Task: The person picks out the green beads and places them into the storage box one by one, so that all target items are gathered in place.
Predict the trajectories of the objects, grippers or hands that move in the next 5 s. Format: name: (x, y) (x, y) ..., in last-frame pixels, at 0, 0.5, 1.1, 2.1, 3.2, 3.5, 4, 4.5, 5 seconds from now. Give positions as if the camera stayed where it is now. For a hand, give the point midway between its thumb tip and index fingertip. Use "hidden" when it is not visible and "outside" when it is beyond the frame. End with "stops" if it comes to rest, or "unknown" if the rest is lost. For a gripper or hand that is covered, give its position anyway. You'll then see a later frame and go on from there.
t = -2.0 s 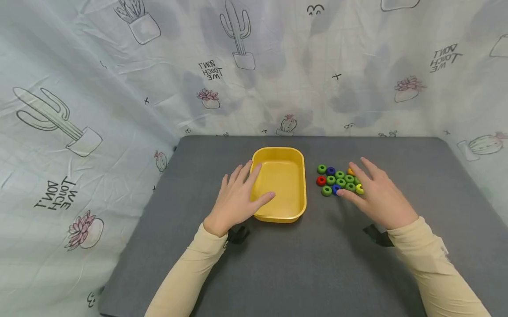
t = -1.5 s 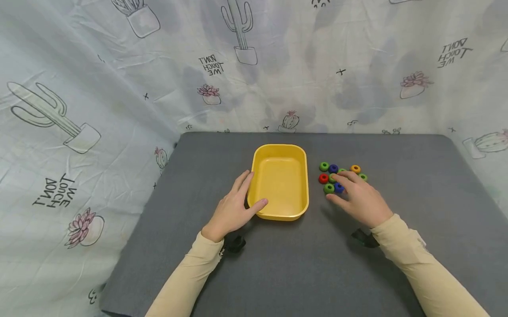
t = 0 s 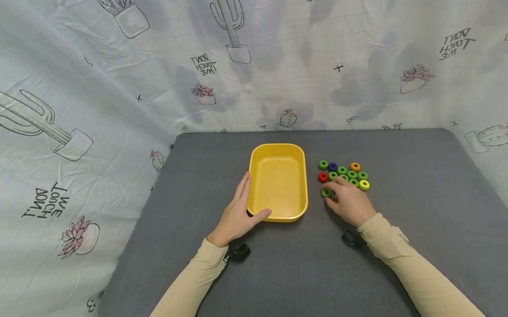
green bead: (326, 193) (324, 193) (318, 183) (271, 154) (261, 164) stops
right hand: (323, 194) (321, 195) (314, 184) (267, 154) (258, 165) (258, 165) (259, 164) (259, 163) (260, 159)

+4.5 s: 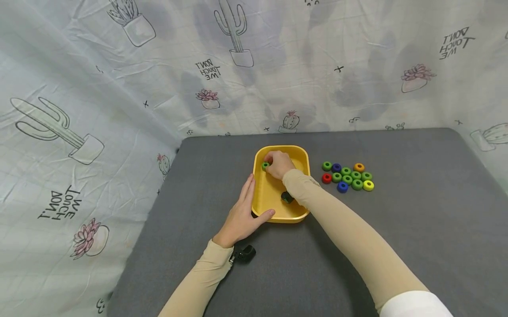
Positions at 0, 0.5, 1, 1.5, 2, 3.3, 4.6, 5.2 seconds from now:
right hand: (263, 165) (264, 160) (275, 153) (296, 157) (317, 169) (350, 188) (350, 193) (352, 193)

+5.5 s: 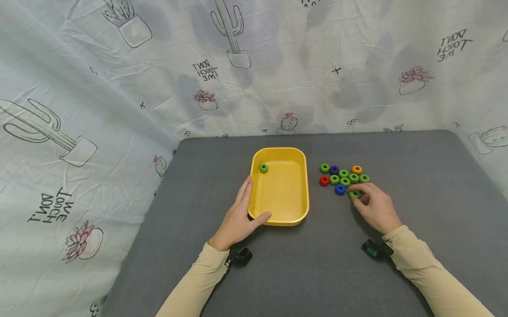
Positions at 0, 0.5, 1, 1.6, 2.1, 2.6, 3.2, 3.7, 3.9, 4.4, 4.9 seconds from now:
green bead: (355, 193) (354, 194) (352, 191) (346, 193) (340, 185) (318, 169) (292, 156) (274, 157) (270, 158) (272, 164) (271, 166)
right hand: (351, 196) (350, 196) (349, 193) (344, 193) (338, 186) (316, 171) (290, 156) (270, 157) (267, 159) (268, 166) (267, 167)

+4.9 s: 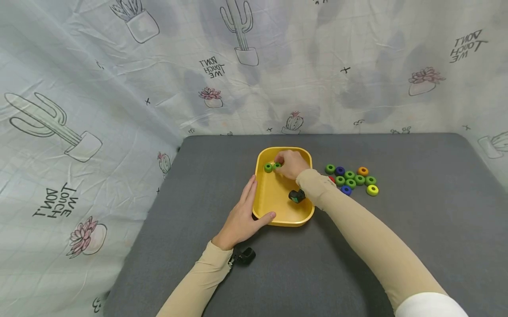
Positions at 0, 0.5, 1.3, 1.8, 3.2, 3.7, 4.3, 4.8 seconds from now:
right hand: (273, 167) (273, 166) (273, 162) (280, 167) (330, 177) (352, 173) (362, 174) (363, 179)

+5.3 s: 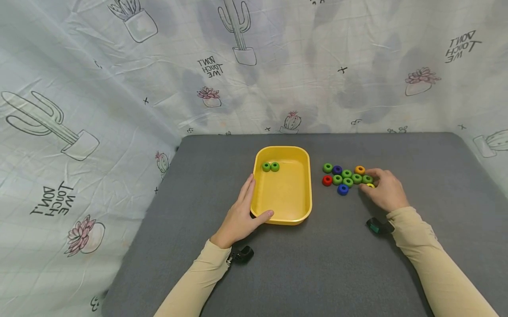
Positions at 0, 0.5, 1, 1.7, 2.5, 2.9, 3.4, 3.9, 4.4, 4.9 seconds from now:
green bead: (367, 179) (367, 181) (368, 177) (361, 173) (335, 169) (314, 165) (294, 160) (275, 158) (267, 166) (265, 169)
right hand: (363, 180) (364, 181) (366, 177) (358, 172) (331, 169) (311, 167) (292, 161) (272, 160) (263, 167) (263, 171)

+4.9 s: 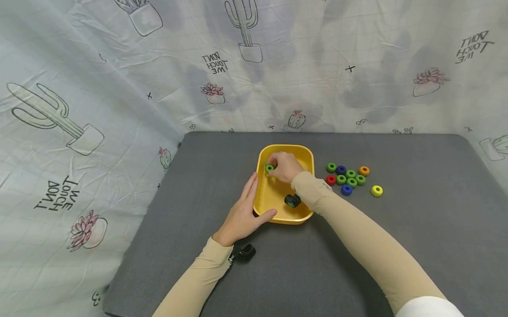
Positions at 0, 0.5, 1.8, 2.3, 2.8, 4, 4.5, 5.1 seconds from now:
right hand: (266, 170) (266, 170) (295, 156) (313, 161) (336, 158) (364, 170) (363, 175) (359, 180)

